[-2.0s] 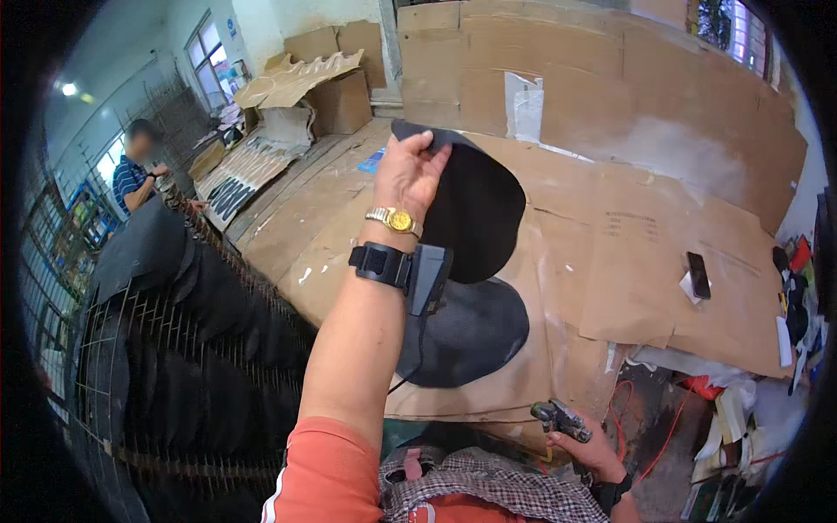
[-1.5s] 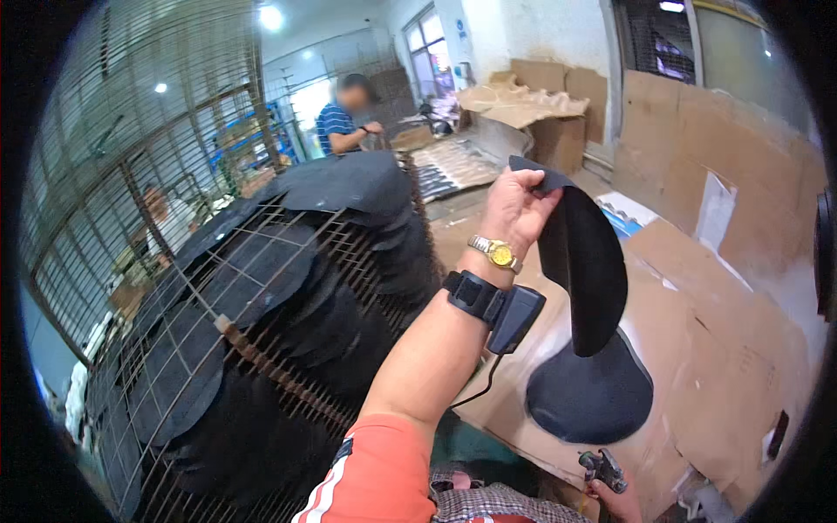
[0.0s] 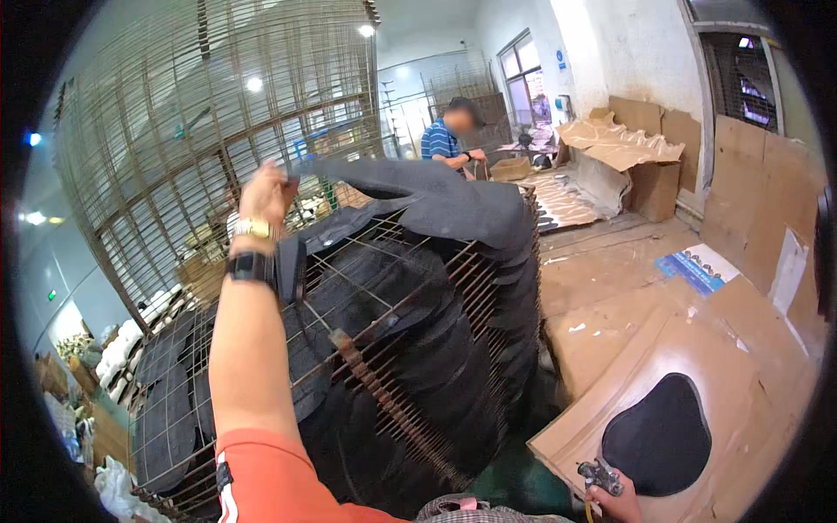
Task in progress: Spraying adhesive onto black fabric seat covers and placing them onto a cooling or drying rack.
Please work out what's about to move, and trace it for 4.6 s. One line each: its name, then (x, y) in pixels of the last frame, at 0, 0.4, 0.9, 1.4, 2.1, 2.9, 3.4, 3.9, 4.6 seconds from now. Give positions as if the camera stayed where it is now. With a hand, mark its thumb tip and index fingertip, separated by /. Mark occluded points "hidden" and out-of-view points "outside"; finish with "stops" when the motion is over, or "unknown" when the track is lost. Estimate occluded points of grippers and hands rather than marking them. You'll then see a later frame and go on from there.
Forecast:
black fabric seat cover: (360, 177) (358, 277) (372, 272) (381, 266) (365, 272) (359, 280) stops
metal adhesive spray gun: (600, 477) (578, 471) (600, 483) (606, 490) (603, 485) (558, 455) (542, 464) (526, 471) (530, 475)
left hand: (283, 161)/(288, 162) (282, 305)/(283, 290) (345, 304)/(341, 280) (370, 294)/(366, 277) (375, 292)/(370, 285) (79, 288)/(77, 288) (43, 320)/(51, 287) unknown
right hand: (592, 489)/(596, 466) (573, 486)/(571, 471) (592, 497)/(593, 482) (598, 506)/(595, 486) (599, 502)/(596, 481) (556, 469)/(557, 469) (529, 473)/(529, 471) (522, 480)/(523, 475) (529, 484)/(530, 478)

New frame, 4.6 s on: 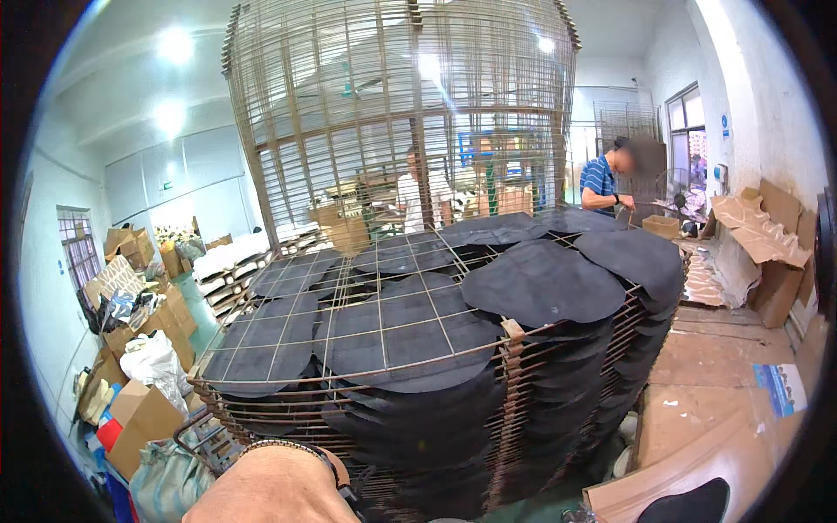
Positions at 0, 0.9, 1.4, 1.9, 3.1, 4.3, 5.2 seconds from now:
metal adhesive spray gun: (577, 516) (595, 516) hidden hidden outside hidden outside
black and white patterned fabric piece: hidden hidden hidden hidden (166, 352) (193, 430) outside
right hand: outside/(574, 520) outside (576, 520)/(578, 519) outside outside (380, 522)/(380, 510) outside

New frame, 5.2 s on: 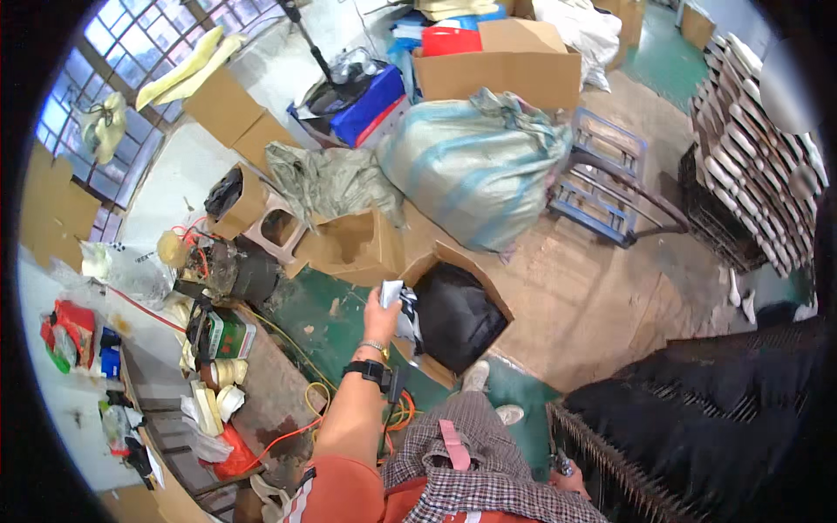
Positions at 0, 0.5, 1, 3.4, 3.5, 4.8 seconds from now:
metal adhesive spray gun: (561, 463) (569, 444) (597, 418) hidden hidden hidden
black and white patterned fabric piece: (403, 311) (393, 243) (535, 169) outside stops
left hand: (400, 301)/(384, 287) (391, 267)/(382, 258) (473, 204)/(462, 189) (578, 118)/(573, 122) (593, 106)/(589, 109) (675, 143)/(671, 145)
right hand: (550, 473)/(556, 462) (558, 450)/(562, 447) (587, 422)/(594, 415) (584, 386)/(597, 385) (591, 382)/(604, 380) (591, 409)/(603, 408)

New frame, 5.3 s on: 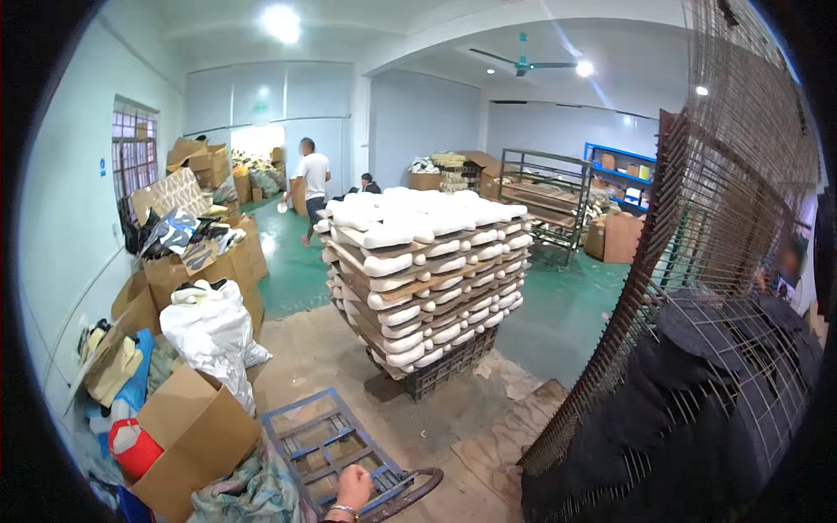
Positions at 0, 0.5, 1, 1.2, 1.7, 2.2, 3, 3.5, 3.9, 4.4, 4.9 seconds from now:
left hand: (363, 472)/(361, 474) (419, 498)/(418, 492) outside/(504, 522) outside unknown
right hand: (566, 520)/(565, 505) outside outside unknown

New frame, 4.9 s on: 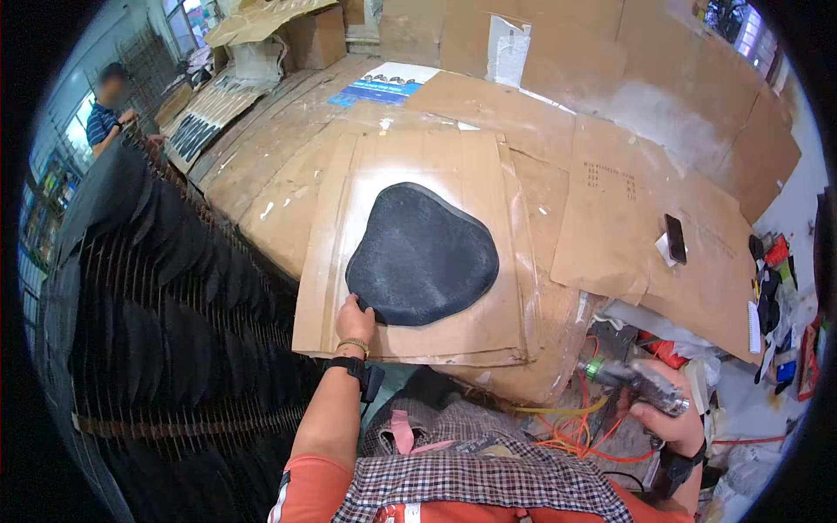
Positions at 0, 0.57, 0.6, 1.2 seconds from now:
black fabric seat cover: (421, 255) (417, 256) (420, 255) (432, 235)
metal adhesive spray gun: (638, 383) (647, 379) (649, 380) (652, 352)
left hand: (367, 310)/(355, 297) (365, 297)/(362, 297) (364, 297)/(360, 297) (402, 238)/(390, 222)
right hand: (628, 420)/(627, 373) (650, 396)/(647, 361) (646, 408)/(645, 368) (652, 371)/(644, 357)

